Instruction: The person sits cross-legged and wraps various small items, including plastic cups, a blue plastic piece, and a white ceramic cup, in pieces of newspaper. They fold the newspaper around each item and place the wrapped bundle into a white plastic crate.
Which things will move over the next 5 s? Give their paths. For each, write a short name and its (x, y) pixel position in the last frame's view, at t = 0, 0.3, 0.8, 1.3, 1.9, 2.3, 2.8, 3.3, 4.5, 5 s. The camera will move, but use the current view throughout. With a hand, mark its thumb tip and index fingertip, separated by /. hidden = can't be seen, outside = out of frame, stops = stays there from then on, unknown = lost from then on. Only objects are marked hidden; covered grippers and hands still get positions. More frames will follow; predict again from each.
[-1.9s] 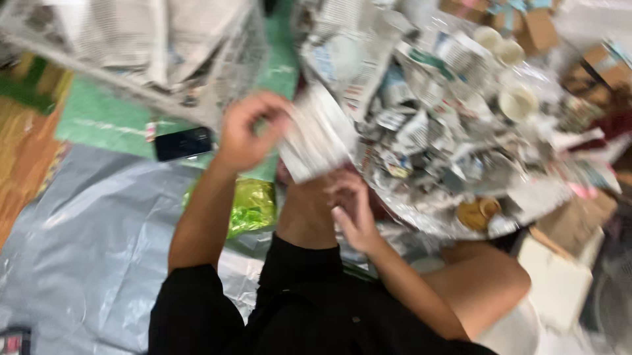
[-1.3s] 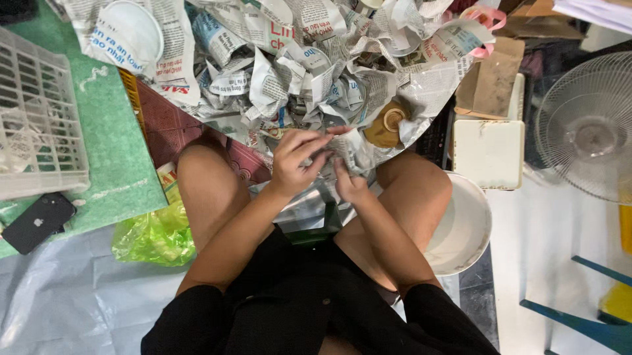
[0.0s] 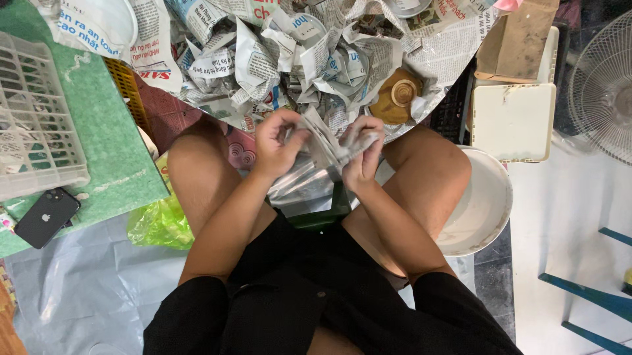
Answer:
newspaper sheet with blue panel: (331, 143) (313, 136) (306, 126) (300, 134) (296, 172) (280, 147) (282, 161) (241, 216) (204, 199) (199, 205)
left hand: (306, 133)/(301, 122) (282, 121)/(272, 117) (302, 175)/(253, 110) (254, 172)/(265, 163) (284, 195)/(261, 153) (251, 175)/(245, 175) (236, 185)/(229, 183) (164, 206)/(152, 203) (257, 198)/(233, 166) (252, 200)/(232, 174)
right hand: (349, 143)/(357, 131) (349, 154)/(346, 143) (328, 203)/(311, 166) (328, 183)/(322, 163) (340, 182)/(323, 161) (324, 158)/(327, 147) (328, 158)/(341, 145) (303, 170)/(314, 143) unknown

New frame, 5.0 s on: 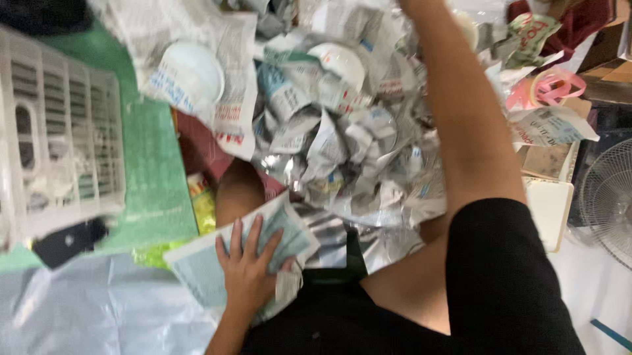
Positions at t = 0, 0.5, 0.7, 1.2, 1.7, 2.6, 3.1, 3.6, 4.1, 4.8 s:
newspaper sheet with blue panel: (242, 256) (233, 233) (228, 243) (234, 252) (225, 253) (264, 228) (236, 276) (248, 272) (243, 290) (240, 267)
small white cup: hidden hidden (264, 228) (240, 262) (242, 265) (237, 273) (236, 283) (243, 269) (242, 288) (240, 267)
left hand: (293, 257)/(281, 229) (283, 269)/(280, 258) (286, 287)/(286, 272) (256, 296)/(257, 291) (182, 253)/(182, 241) (238, 286)/(230, 277) (211, 287)/(203, 274) (229, 265)/(228, 256) (230, 272)/(228, 263) (220, 255)/(217, 249)

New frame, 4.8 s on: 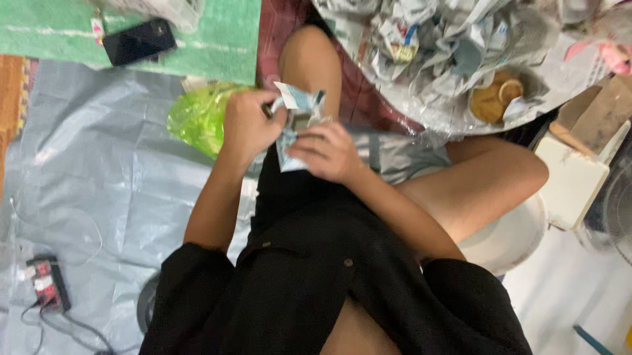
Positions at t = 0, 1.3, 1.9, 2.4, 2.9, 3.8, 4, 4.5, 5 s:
newspaper sheet with blue panel: (298, 123) (291, 127) (298, 146) (304, 176) (304, 154) (464, 46) outside outside hidden
small white cup: (298, 123) (291, 129) (297, 153) (304, 167) (304, 154) (464, 46) outside outside hidden
left hand: (285, 106)/(282, 101) (299, 146)/(278, 103) (301, 174)/(299, 127) (303, 166)/(314, 139) (298, 149)/(313, 130) (427, 94)/(436, 47) (441, 91)/(456, 67) (439, 90)/(461, 54) (417, 77)/(435, 55)
right hand: (300, 157)/(288, 149) (298, 157)/(327, 114) (305, 168)/(300, 153) (311, 174)/(302, 165) (305, 171)/(308, 156) (464, 93)/(481, 66) outside outside unknown

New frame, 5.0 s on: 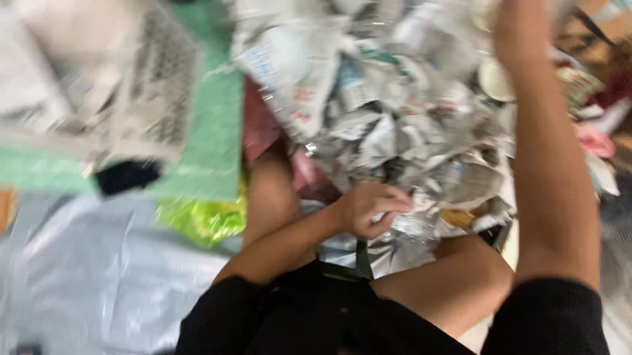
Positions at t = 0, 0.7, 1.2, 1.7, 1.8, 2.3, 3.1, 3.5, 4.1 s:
newspaper sheet with green patch: hidden hidden hidden (89, 64) (65, 69) (356, 253) (345, 261) (290, 210) (272, 214)
left hand: (392, 212)/(406, 206) (138, 105)/(143, 91) (152, 106)/(150, 94) (35, 54)/(20, 37) (7, 55)/outside (339, 295)/(341, 294) (328, 265)/(324, 265) (225, 227)/(221, 222) (262, 225)/(275, 205)

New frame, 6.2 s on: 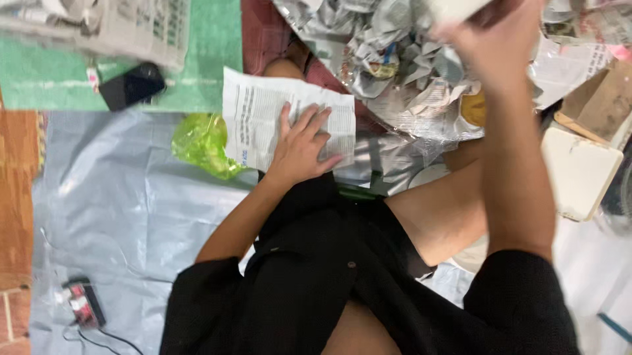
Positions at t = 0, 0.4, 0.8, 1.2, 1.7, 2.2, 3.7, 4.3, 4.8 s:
newspaper sheet with green patch: (286, 123) (281, 103) (277, 107) (278, 110) (298, 109) (304, 108) (283, 125) (277, 124) (276, 124)
small white cup: (456, 10) (305, 103) (288, 114) (292, 117) (283, 118) (282, 113) (284, 129) (280, 128) (276, 130)
left hand: (336, 159)/(326, 141) (320, 179)/(317, 157) (237, 107)/(216, 89) (239, 103)/(232, 99) (289, 139)/(278, 114) (290, 133)/(269, 107) (296, 171)/(282, 150) (281, 149)/(279, 146) (286, 148)/(279, 150)
right hand: (416, 52)/(459, 6) (304, 135)/(306, 122) (303, 133)/(295, 129) (307, 138)/(299, 134) (320, 113)/(335, 87) (332, 105)/(323, 103) (300, 146)/(290, 130) (293, 141)/(289, 131) (296, 166)/(283, 130)

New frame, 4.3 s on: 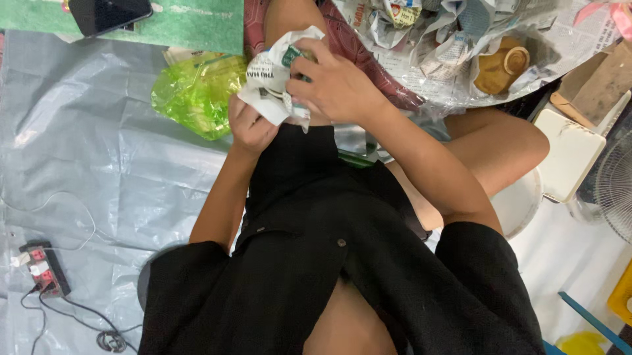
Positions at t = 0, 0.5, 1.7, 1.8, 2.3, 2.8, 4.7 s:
newspaper sheet with green patch: (281, 79) (279, 79) (288, 81) (286, 81) (288, 82) (301, 85) hidden
small white cup: (283, 84) (279, 85) (288, 83) (286, 83) (288, 84) (301, 85) hidden
left hand: (281, 108)/(280, 104) (285, 110)/(278, 110) (294, 101)/(288, 105) (296, 100)/(289, 103) (289, 97)/(289, 89) (297, 104)/(297, 93) (404, 88)/(418, 65)
right hand: (297, 101)/(294, 88) (297, 129)/(289, 84) (298, 119)/(295, 76) (301, 104)/(297, 78) (303, 120)/(295, 93) (313, 109)/(310, 96) outside

